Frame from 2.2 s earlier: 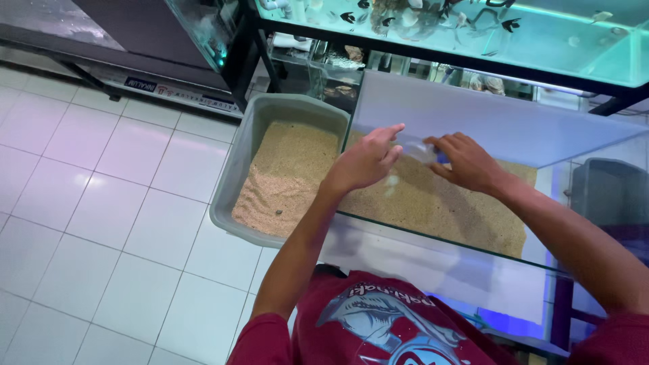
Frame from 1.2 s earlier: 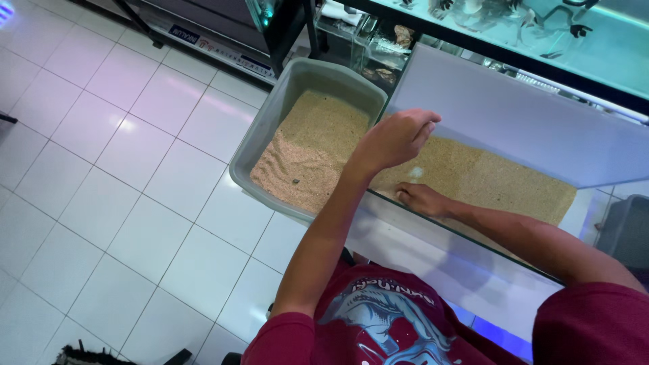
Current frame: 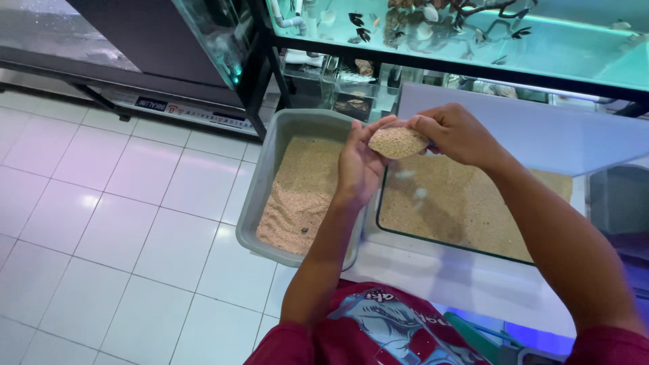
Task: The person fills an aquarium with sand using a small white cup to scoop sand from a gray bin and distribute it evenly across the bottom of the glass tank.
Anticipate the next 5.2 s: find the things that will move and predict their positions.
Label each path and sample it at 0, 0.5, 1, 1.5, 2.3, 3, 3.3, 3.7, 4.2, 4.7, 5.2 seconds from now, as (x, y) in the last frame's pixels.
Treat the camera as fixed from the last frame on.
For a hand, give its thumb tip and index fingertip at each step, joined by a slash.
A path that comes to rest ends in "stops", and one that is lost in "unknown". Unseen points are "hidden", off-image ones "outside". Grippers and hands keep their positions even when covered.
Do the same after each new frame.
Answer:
small translucent plastic scoop cup with blue end: (400, 141) (334, 132) (339, 123) (330, 118) (382, 127) (450, 165) (415, 190) (387, 223) (413, 211) (462, 157) (363, 145)
left hand: (356, 129)/(392, 123) (296, 138)/(309, 130) (306, 141)/(310, 136) (310, 145)/(305, 139) (350, 124)/(371, 114) (448, 154)/(453, 143) (438, 150)/(443, 139) (433, 150)/(439, 138) (434, 149)/(440, 138) (395, 133)/(415, 125) (319, 137)/(347, 127)
right hand: (410, 124)/(418, 153) (342, 116)/(349, 135) (342, 128)/(353, 118) (340, 137)/(331, 114) (399, 151)/(395, 114) (463, 184)/(456, 162) (427, 208)/(414, 188) (390, 234)/(386, 227) (421, 205)/(424, 217) (481, 143)/(461, 148) (376, 122)/(362, 132)

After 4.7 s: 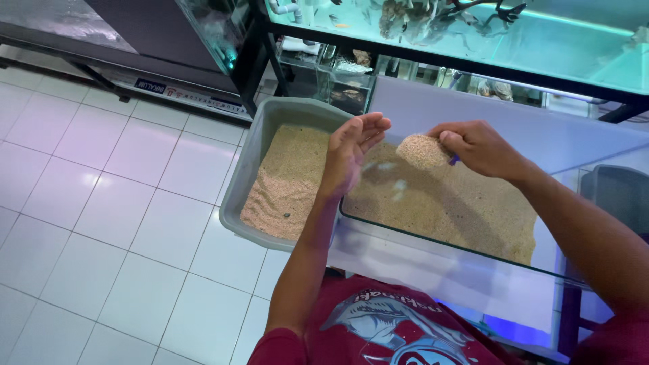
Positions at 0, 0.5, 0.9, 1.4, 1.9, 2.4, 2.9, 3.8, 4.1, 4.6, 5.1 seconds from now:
small translucent plastic scoop cup with blue end: (425, 151) (330, 135) (285, 139) (286, 112) (307, 112) (424, 146) (452, 167) (404, 226) (406, 202) (405, 140) (309, 139)
left hand: (358, 126)/(380, 119) (289, 126)/(318, 117) (249, 141)/(273, 136) (248, 142)/(260, 135) (275, 121)/(282, 111) (419, 141)/(425, 126) (418, 176)/(424, 168) (415, 170)/(422, 164) (416, 162)/(422, 154) (368, 107)/(403, 115) (274, 122)/(304, 112)
right hand: (442, 139)/(425, 143) (341, 114)/(331, 123) (284, 134)/(291, 136) (295, 122)/(288, 107) (316, 116)/(308, 100) (434, 144)/(427, 130) (460, 182)/(452, 159) (408, 229)/(411, 231) (416, 205)/(413, 209) (423, 125)/(406, 132) (317, 120)/(306, 124)

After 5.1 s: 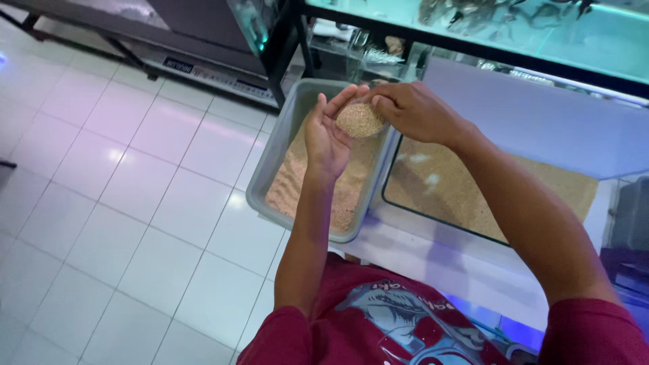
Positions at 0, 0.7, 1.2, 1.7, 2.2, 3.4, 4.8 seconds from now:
small translucent plastic scoop cup with blue end: (362, 118) (308, 159) (314, 149) (456, 139) (507, 159) (445, 215) (305, 135)
left hand: (325, 98)/(356, 89) (280, 151)/(297, 145) (285, 143)/(297, 128) (448, 108)/(466, 102) (505, 192)/(518, 167) (471, 159)/(463, 141) (272, 138)/(294, 129)
right hand: (376, 97)/(360, 102) (318, 174)/(307, 152) (326, 174)/(318, 151) (454, 157)/(453, 123) (516, 180)/(517, 154) (451, 217)/(450, 221) (322, 140)/(312, 124)

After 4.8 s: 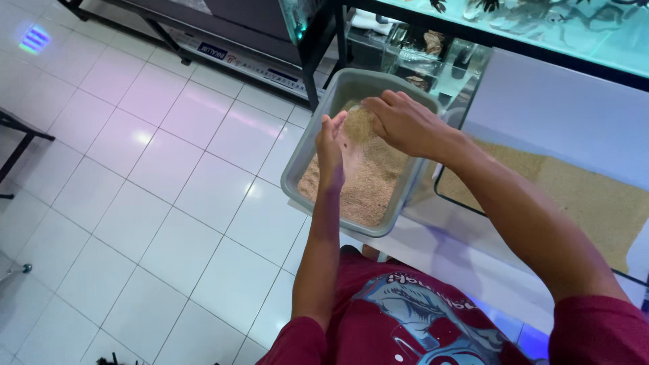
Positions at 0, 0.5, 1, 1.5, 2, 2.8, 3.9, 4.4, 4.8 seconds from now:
small translucent plastic scoop cup with blue end: (360, 122) (358, 150) (356, 141) (477, 127) (540, 175) (466, 217) (527, 132) (411, 113) (378, 130)
left hand: (324, 123)/(344, 117) (330, 137)/(343, 135) (331, 132)/(342, 126) (466, 99)/(482, 99) (546, 168)/(547, 147) (530, 151)/(526, 135) (501, 116)/(506, 119) (378, 100)/(404, 88) (342, 134)/(352, 128)
right hand: (378, 128)/(367, 111) (370, 157)/(367, 147) (365, 156)/(358, 138) (503, 124)/(483, 103) (548, 198)/(544, 166) (467, 237)/(459, 224) (553, 116)/(530, 115) (426, 101)/(416, 111) (381, 131)/(388, 124)

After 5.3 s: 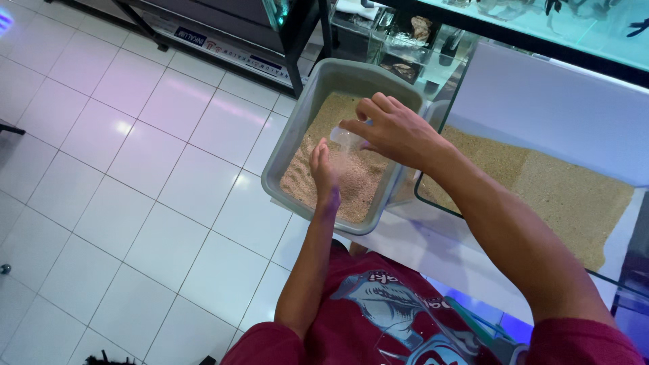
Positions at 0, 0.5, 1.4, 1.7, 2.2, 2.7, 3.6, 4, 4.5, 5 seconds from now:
small translucent plastic scoop cup with blue end: (348, 138) (356, 128) (495, 157) (456, 192) (431, 201) (449, 190) (498, 158) (427, 101) (367, 102) (376, 79)
left hand: (327, 150)/(327, 142) (342, 135)/(338, 119) (522, 131)/(530, 133) (515, 140)/(522, 139) (509, 140)/(518, 135) (512, 139)/(518, 135) (486, 113)/(505, 117) (375, 91)/(411, 82) (312, 129)/(321, 116) (331, 118)/(338, 106)
right hand: (360, 155)/(349, 132) (358, 138)/(357, 113) (509, 182)/(501, 153) (451, 208)/(450, 189) (427, 207)/(423, 209) (421, 206)/(422, 209) (526, 155)/(508, 160) (453, 90)/(438, 84) (366, 123)/(375, 93) (379, 115)/(385, 65)

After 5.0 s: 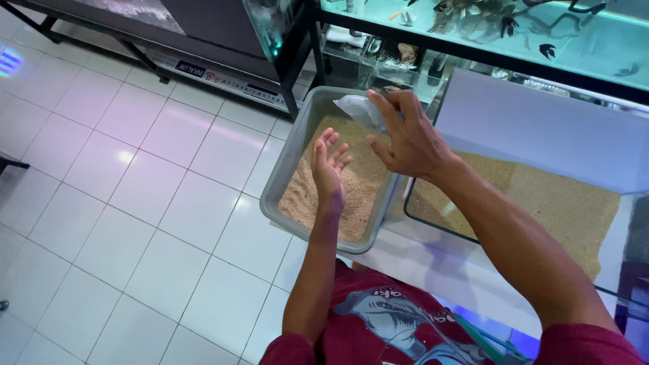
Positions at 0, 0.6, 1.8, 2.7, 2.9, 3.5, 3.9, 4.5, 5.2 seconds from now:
small translucent plastic scoop cup with blue end: (361, 111) (505, 137) (446, 203) (431, 135) (383, 140) (351, 166) (347, 153) (350, 146) (354, 141)
left hand: (323, 146)/(330, 133) (489, 144)/(498, 138) (478, 147)/(485, 139) (374, 127)/(408, 121) (333, 136)/(363, 126) (304, 171)/(321, 164) (337, 203)/(320, 187) (369, 191)/(350, 172) (396, 179)/(378, 174)
right hand: (366, 142)/(369, 98) (505, 166)/(516, 129) (457, 213)/(447, 212) (460, 128)/(428, 118) (411, 133)/(381, 123) (361, 177)/(350, 153) (361, 172)/(345, 153) (364, 166)/(351, 143) (369, 160)/(355, 135)

